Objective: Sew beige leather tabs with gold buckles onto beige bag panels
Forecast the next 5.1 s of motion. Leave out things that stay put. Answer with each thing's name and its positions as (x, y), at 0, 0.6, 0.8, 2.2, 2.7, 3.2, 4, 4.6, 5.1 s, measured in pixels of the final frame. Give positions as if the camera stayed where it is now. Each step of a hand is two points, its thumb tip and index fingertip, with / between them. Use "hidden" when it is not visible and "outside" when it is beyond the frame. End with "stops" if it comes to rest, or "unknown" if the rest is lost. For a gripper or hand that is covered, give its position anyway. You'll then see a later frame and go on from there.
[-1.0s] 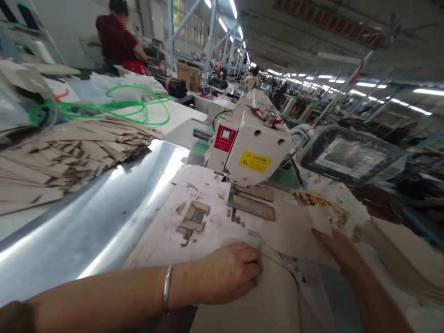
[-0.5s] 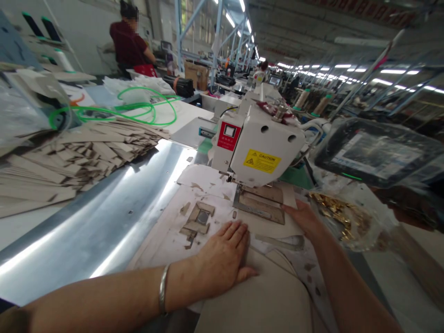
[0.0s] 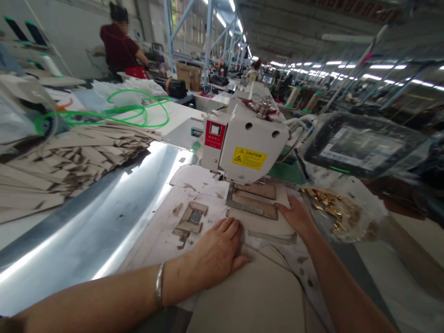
beige bag panel: (262, 213) (260, 212) (260, 213) (269, 220) stops
beige leather tab: hidden hidden hidden hidden hidden (196, 193) (249, 198) (268, 206) (263, 201)
gold buckle: hidden hidden hidden hidden (293, 218) (280, 217) (279, 213) hidden hidden
left hand: (251, 261)/(243, 233) (249, 252)/(249, 234) (247, 251)/(247, 235) (34, 212)/(40, 210) unknown
right hand: (280, 203)/(281, 198) (290, 252)/(283, 236) (292, 251)/(284, 240) unknown

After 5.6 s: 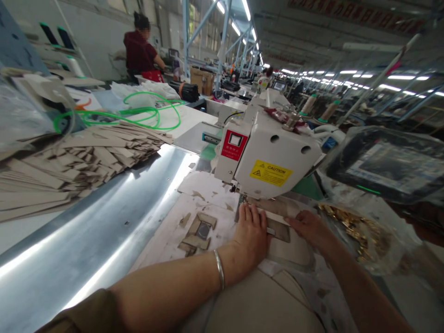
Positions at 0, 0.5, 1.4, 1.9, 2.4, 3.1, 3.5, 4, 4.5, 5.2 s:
beige leather tab: (273, 216) (273, 216) (274, 217) (278, 217) (278, 218) (279, 218) (277, 218) (261, 212) (269, 216) (259, 212)
gold buckle: hidden hidden (284, 222) (293, 222) (290, 225) (292, 224) (290, 223) (292, 226) (291, 224) (277, 218)
left hand: (269, 234)/(263, 211) (267, 234)/(263, 212) (280, 239)/(282, 221) (279, 238)/(280, 221) (279, 238)/(280, 222) (279, 238)/(279, 222) (279, 238)/(279, 223) (294, 245)/(289, 231) (258, 236)/(256, 219) (246, 228)/(242, 216)
right hand: (286, 218)/(296, 225) (285, 218)/(294, 226) (281, 220)/(294, 226) (290, 217)/(294, 222) (289, 220)/(296, 219) (291, 222)/(293, 219) (290, 221)/(291, 221) (290, 223)/(292, 224) (289, 222)/(294, 225) (278, 217)/(282, 221)

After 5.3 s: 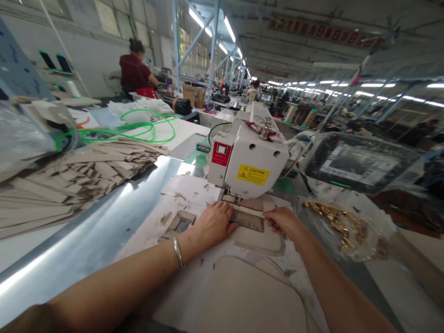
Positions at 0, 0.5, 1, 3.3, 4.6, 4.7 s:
beige bag panel: hidden hidden hidden hidden (336, 298) (323, 284)
stack of beige bag panels: (251, 298) (251, 298) (251, 298) (285, 330) outside (282, 303)
beige leather tab: (248, 211) (228, 204) (241, 204) hidden hidden hidden
gold buckle: (264, 216) (245, 209) (257, 209) hidden hidden hidden
left hand: (236, 224)/(232, 215) (219, 216)/(212, 209) (228, 220)/(227, 208) (272, 292)/(272, 270) outside/(276, 308) outside/(271, 307)
right hand: (265, 214)/(268, 217) (244, 209)/(246, 211) (257, 208)/(258, 209) (334, 318)/(333, 309) (353, 272)/(351, 277) unknown

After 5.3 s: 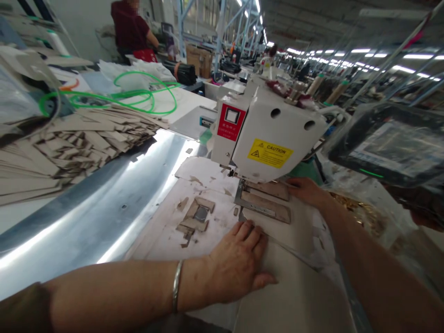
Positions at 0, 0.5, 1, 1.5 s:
beige bag panel: (279, 218) (271, 215) stops
left hand: (276, 282)/(265, 237) (274, 281)/(260, 241) (267, 272)/(254, 235) (264, 264)/(259, 237)
right hand: (286, 189)/(282, 189) (299, 226)/(301, 211) (287, 231)/(293, 210) (308, 257)/(296, 241)

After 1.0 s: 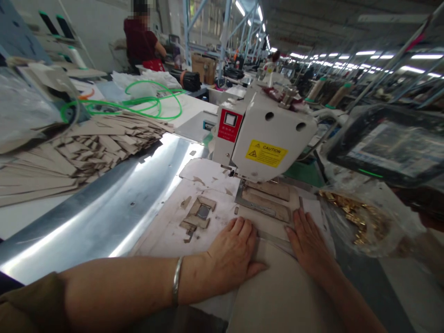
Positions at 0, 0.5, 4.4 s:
beige bag panel: (269, 212) (271, 211) (281, 204)
stack of beige bag panels: (281, 294) (281, 294) (296, 320)
left hand: (265, 268)/(253, 233) (262, 261)/(258, 235) (314, 311)/(312, 223)
right hand: (287, 230)/(292, 210) (307, 256)/(296, 239) unknown

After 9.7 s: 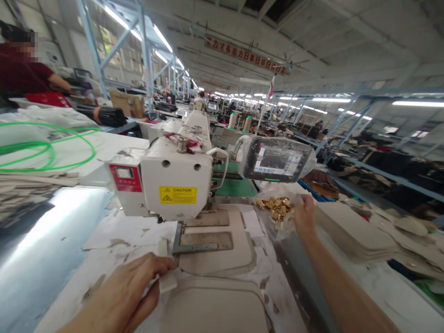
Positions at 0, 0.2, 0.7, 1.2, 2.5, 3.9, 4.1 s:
beige leather tab: (166, 268) (189, 274) (181, 271) stops
plastic bag of gold buckles: (279, 209) (271, 211) (268, 211) (279, 216) (276, 219) hidden (267, 212)
left hand: (155, 282)/(171, 269) (179, 280)/(189, 272) (180, 286)/(188, 282) (181, 285)/(188, 284) stops
right hand: (296, 200)/(293, 200) (280, 202)/(278, 205) (277, 221)/(271, 218) unknown

